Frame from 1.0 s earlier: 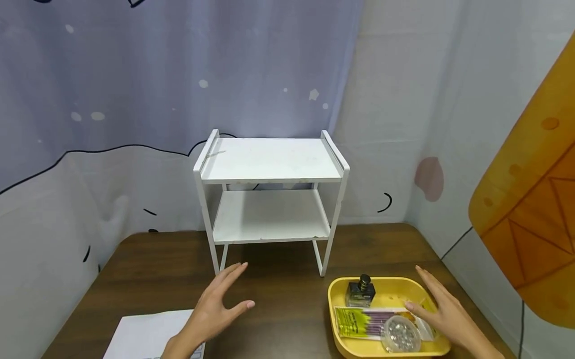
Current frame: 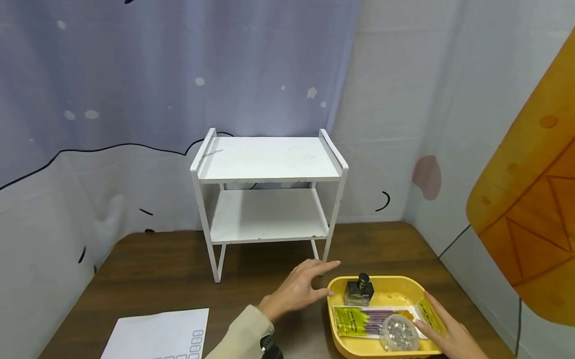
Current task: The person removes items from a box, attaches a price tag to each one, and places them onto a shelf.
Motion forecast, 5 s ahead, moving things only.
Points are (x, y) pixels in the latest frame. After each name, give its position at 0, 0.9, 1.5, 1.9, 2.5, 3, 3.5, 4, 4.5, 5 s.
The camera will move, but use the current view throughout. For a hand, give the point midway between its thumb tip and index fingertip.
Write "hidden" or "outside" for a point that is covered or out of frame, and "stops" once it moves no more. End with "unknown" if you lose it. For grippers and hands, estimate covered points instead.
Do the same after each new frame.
blue perfume bottle with black cap: (359, 293) (359, 292) (360, 293) (360, 293) (360, 294) (362, 290) (347, 277) (308, 277) (284, 292) (275, 301)
left hand: (333, 276) (357, 281) (360, 285) (361, 285) (361, 281) (361, 276) (345, 263) (307, 265) (283, 279) (274, 288)

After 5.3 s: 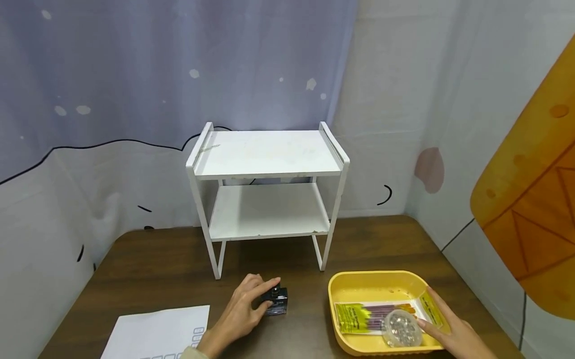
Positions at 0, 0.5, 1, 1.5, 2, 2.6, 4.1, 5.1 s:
white sheet of blue-bordered labels: (156, 339) (156, 339) (156, 339) (156, 339) (156, 343) (160, 344) (251, 331) (267, 321)
small blue-bordered price sticker: (199, 330) (199, 330) (199, 330) (199, 330) (198, 327) (201, 330) (280, 317) (286, 306)
left hand: (273, 288) (272, 289) (270, 288) (219, 287) (187, 312) (186, 309) (262, 291) (277, 305)
right hand: (418, 298) (418, 299) (418, 299) (418, 292) (376, 279) (316, 296) (281, 316) (286, 310)

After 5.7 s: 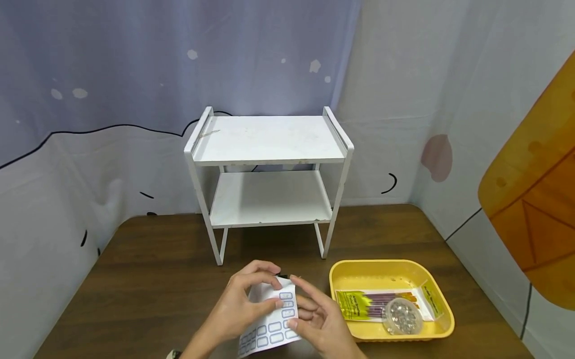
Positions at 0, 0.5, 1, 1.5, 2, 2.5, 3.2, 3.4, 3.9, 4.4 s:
white sheet of blue-bordered labels: (268, 317) (267, 316) (268, 314) (269, 311) (270, 308) (270, 311) (271, 308) (270, 309) (266, 317) (256, 320)

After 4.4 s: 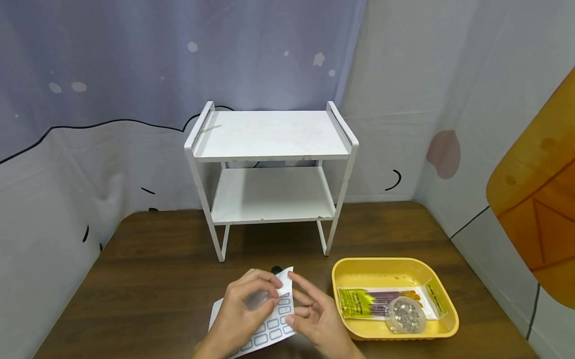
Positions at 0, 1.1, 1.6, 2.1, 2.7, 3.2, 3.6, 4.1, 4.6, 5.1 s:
blue perfume bottle with black cap: (277, 282) (277, 282) (277, 282) (277, 282) (277, 282) (277, 282) (275, 286) (273, 291) stops
white sheet of blue-bordered labels: (258, 319) (231, 324) (202, 336) (191, 326) (185, 327) stops
small blue-bordered price sticker: (281, 295) (215, 262) (207, 258) (200, 251) (204, 253) (215, 259) (221, 263) (225, 266) (240, 280) (264, 293)
left hand: (277, 298) (209, 266) (201, 261) (195, 253) (200, 254) (210, 260) (215, 264) (220, 266) (235, 280) (257, 292)
right hand: (286, 294) (251, 307) (239, 324) (225, 317) (234, 317) (278, 277) (278, 278) (274, 281) (277, 274) (280, 268)

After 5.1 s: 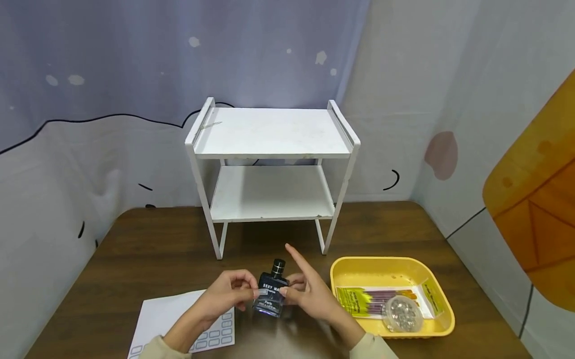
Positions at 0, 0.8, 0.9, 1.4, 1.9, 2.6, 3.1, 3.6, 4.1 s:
blue perfume bottle with black cap: (271, 293) (271, 297) (269, 299) (268, 302) (268, 301) (269, 301) (268, 298) (272, 293) (280, 262)
small blue-bordered price sticker: (262, 291) (271, 297) (271, 298) (270, 301) (269, 299) (268, 298) (269, 296) (272, 291) (281, 261)
left hand: (256, 290) (265, 295) (265, 295) (265, 297) (262, 295) (263, 293) (263, 285) (234, 249) (197, 182)
right hand: (279, 266) (274, 277) (273, 280) (273, 283) (272, 282) (272, 281) (274, 279) (276, 273) (284, 242)

